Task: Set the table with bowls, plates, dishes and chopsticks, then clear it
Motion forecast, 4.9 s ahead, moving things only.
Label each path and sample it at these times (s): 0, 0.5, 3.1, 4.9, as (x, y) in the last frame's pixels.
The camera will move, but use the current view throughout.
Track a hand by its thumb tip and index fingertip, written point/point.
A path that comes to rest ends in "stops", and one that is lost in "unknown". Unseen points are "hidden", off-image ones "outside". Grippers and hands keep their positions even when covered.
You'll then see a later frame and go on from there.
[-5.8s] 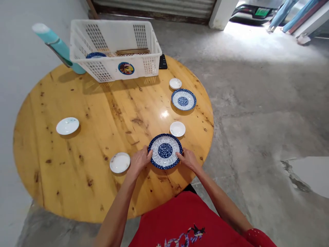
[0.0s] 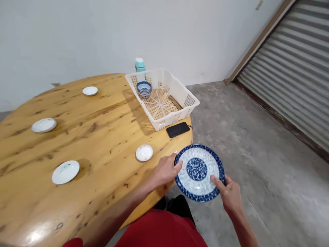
blue and white patterned plate: (198, 171) (175, 91) (164, 112) (164, 112)
left hand: (181, 162)/(180, 164) (161, 95)/(161, 98) (134, 121)/(129, 118) unknown
right hand: (212, 177)/(212, 181) (186, 94)/(186, 95) (194, 112)/(189, 109) outside

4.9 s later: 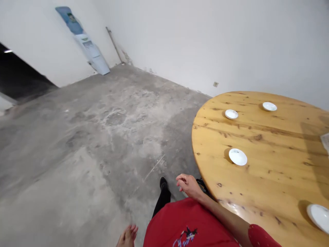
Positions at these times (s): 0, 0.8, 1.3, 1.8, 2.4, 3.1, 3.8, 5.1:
small white dish: (269, 106) (269, 106) (269, 106) (269, 106) (269, 106) (269, 106) (260, 102) (230, 112)
right hand: (179, 182)/(175, 182) (167, 125)/(165, 125) (168, 101)/(166, 101) (180, 92)/(179, 91) (203, 93)/(203, 93) (218, 100)/(215, 103) (222, 103)/(220, 106) (225, 114)/(224, 117)

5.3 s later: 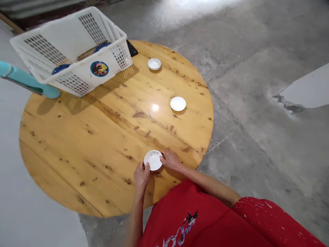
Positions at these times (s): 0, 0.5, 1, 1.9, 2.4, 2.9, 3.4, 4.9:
small white dish: (153, 161) (178, 162) (185, 132) (177, 103) (177, 102) (187, 111) (204, 108) (231, 46)
left hand: (147, 163)/(148, 167) (171, 162)/(172, 166) (177, 135)/(178, 136) (173, 106)/(169, 107) (177, 104)/(174, 105) (187, 113)/(182, 113) (201, 111)/(198, 112) (230, 47)/(227, 48)
right hand: (161, 156)/(161, 156) (187, 160)/(185, 161) (192, 131)/(190, 133) (183, 100)/(180, 99) (183, 101)/(182, 103) (193, 111)/(192, 113) (209, 106)/(207, 109) (235, 42)/(232, 47)

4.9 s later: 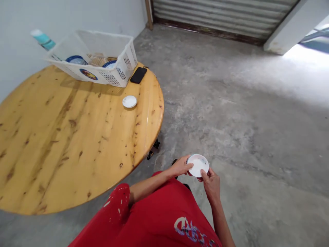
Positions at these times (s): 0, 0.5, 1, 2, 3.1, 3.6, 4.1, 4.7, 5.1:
small white dish: (197, 165) (209, 139) (189, 122) (131, 98) (127, 102) (127, 102) (142, 95) (176, 68) (170, 50)
left hand: (194, 166)/(196, 162) (205, 141)/(205, 138) (189, 122)/(185, 122) (127, 100)/(131, 102) (122, 104)/(120, 108) (121, 101)/(124, 105) (136, 96)/(140, 98) (171, 67)/(171, 71) (166, 48)/(166, 54)
right hand: (202, 169)/(201, 168) (214, 141)/(212, 143) (195, 120)/(192, 122) (135, 95)/(137, 98) (129, 97)/(129, 98) (131, 100)/(132, 101) (146, 91)/(146, 93) (180, 63)/(177, 67) (172, 46)/(171, 52)

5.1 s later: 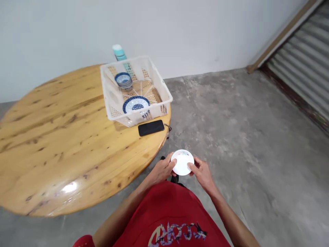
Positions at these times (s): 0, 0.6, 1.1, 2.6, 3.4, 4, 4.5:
small white dish: (182, 162) (155, 95) (140, 83) (142, 84) (139, 78) stops
left hand: (176, 161)/(177, 157) (145, 89)/(149, 95) (135, 79)/(136, 83) (143, 82)/(141, 83) (138, 75)/(139, 79) (98, 90)/(99, 91) (128, 153)/(129, 153)
right hand: (188, 164)/(186, 161) (157, 90)/(158, 95) (143, 80)/(144, 83) (141, 82)/(140, 81) (139, 74)/(140, 73) (156, 65)/(152, 63) (173, 83)/(172, 82)

